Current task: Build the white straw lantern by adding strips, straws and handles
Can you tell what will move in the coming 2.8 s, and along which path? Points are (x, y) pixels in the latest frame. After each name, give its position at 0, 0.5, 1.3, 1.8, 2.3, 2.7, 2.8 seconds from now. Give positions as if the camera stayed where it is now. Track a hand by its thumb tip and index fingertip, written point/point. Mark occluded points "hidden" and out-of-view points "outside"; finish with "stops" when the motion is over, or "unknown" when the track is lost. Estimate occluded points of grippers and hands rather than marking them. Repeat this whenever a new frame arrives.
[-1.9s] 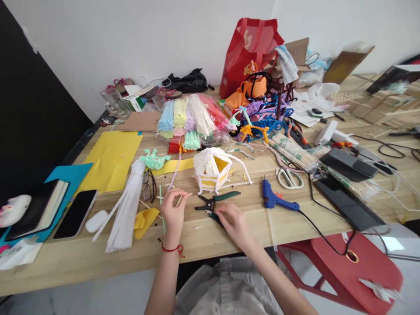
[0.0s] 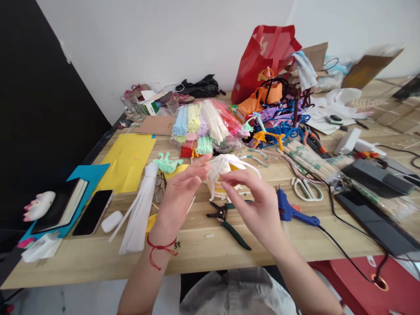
left hand: (202, 177)/(206, 170) (212, 197)/(211, 174) (199, 207)/(218, 180) (176, 207)/(216, 180) unknown
right hand: (226, 187)/(221, 181) (213, 184)/(208, 180) (220, 186)/(219, 194) (222, 190)/(216, 190) (226, 195)/(218, 192) (225, 196)/(223, 201) (224, 197)/(222, 200)

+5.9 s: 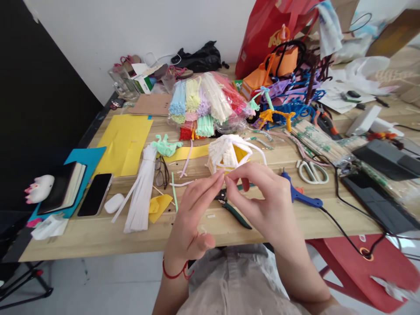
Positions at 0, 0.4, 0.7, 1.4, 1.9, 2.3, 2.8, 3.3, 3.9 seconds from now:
left hand: (212, 259)/(225, 180) (164, 231)/(220, 177) (224, 247)/(224, 177) (155, 222)/(219, 176) (167, 223)/(222, 178) (158, 198)/(222, 177) (158, 201)/(212, 172) (196, 238)/(219, 176) unknown
right hand: (231, 181)/(226, 187) (227, 181)/(223, 182) (230, 181)/(224, 184) (227, 183)/(218, 178) (227, 180)/(225, 188) (225, 180)/(225, 191) (221, 185)/(215, 186) (223, 187)/(215, 189) (212, 184)/(204, 186)

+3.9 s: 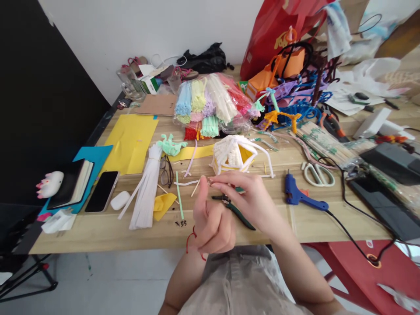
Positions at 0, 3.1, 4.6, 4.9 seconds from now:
right hand: (218, 183)/(211, 184) (223, 188)/(218, 189) (221, 204)/(208, 202) (225, 205)/(216, 202)

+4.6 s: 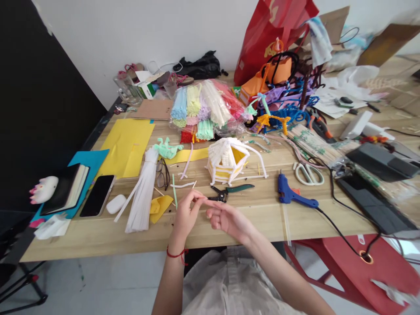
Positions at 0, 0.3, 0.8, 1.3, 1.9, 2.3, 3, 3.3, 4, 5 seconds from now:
short wooden stick piece: hidden hidden hidden hidden hidden hidden (204, 171) (217, 169) (213, 171) (214, 167)
left hand: (204, 197)/(205, 201) (193, 192)/(193, 203) (203, 197)/(200, 201) (201, 195)/(204, 194) (174, 171)/(182, 167) (172, 171)/(179, 165) (201, 178)/(207, 173) (214, 180)/(227, 172) (214, 175)/(214, 169) (216, 171)/(217, 173)
right hand: (215, 204)/(203, 203) (220, 205)/(211, 202) (230, 208)/(223, 209) (230, 210)/(226, 211) (229, 213)/(225, 214) (236, 198)/(232, 194) (223, 161)/(232, 151) (226, 166)/(233, 154) (226, 163)/(228, 149) (221, 168)/(231, 152)

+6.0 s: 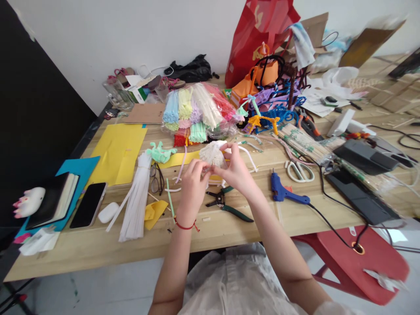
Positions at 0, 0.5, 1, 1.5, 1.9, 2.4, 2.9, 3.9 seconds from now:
short wooden stick piece: (209, 168) (211, 166) (212, 165) (211, 172) (211, 172) (211, 172) (200, 181) (208, 189)
left hand: (209, 171)/(211, 170) (211, 171)/(214, 163) (210, 174)/(214, 165) (212, 174)/(212, 173) (212, 173)/(211, 173) (211, 176)/(209, 175) (199, 188)/(198, 188) (215, 197)/(213, 197)
right hand: (214, 169)/(223, 152) (214, 168)/(223, 153) (214, 167)/(223, 153) (214, 168)/(223, 153) (215, 167)/(223, 153) (231, 190)/(232, 186) (235, 212)/(230, 186) (237, 212)/(237, 202)

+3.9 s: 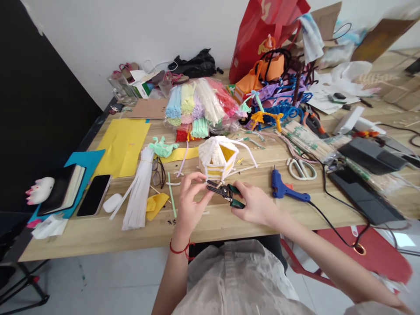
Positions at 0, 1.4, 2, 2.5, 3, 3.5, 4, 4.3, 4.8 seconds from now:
green-handled cutting pliers: (226, 192) (228, 193) (231, 196) (225, 199) (235, 202) (241, 202) (252, 205) (232, 202) (229, 195)
short wooden stick piece: (207, 182) (213, 186) (215, 184) (211, 184) (207, 186) (203, 187) (199, 189) (180, 195) (174, 194)
left hand: (213, 190)/(211, 190) (218, 192)/(217, 192) (220, 195)/(214, 191) (215, 188)/(223, 187) (233, 198)/(233, 198) (235, 199)/(238, 200) (202, 191)/(200, 187) (184, 197)/(181, 195) (180, 196)/(175, 191)
right hand: (235, 206)/(235, 196) (235, 210)/(235, 198) (236, 214)/(236, 205) (236, 222)/(225, 221) (244, 212)/(234, 215) (248, 213)/(242, 217) (242, 220)/(240, 207) (233, 214)/(233, 192) (256, 184)/(254, 173)

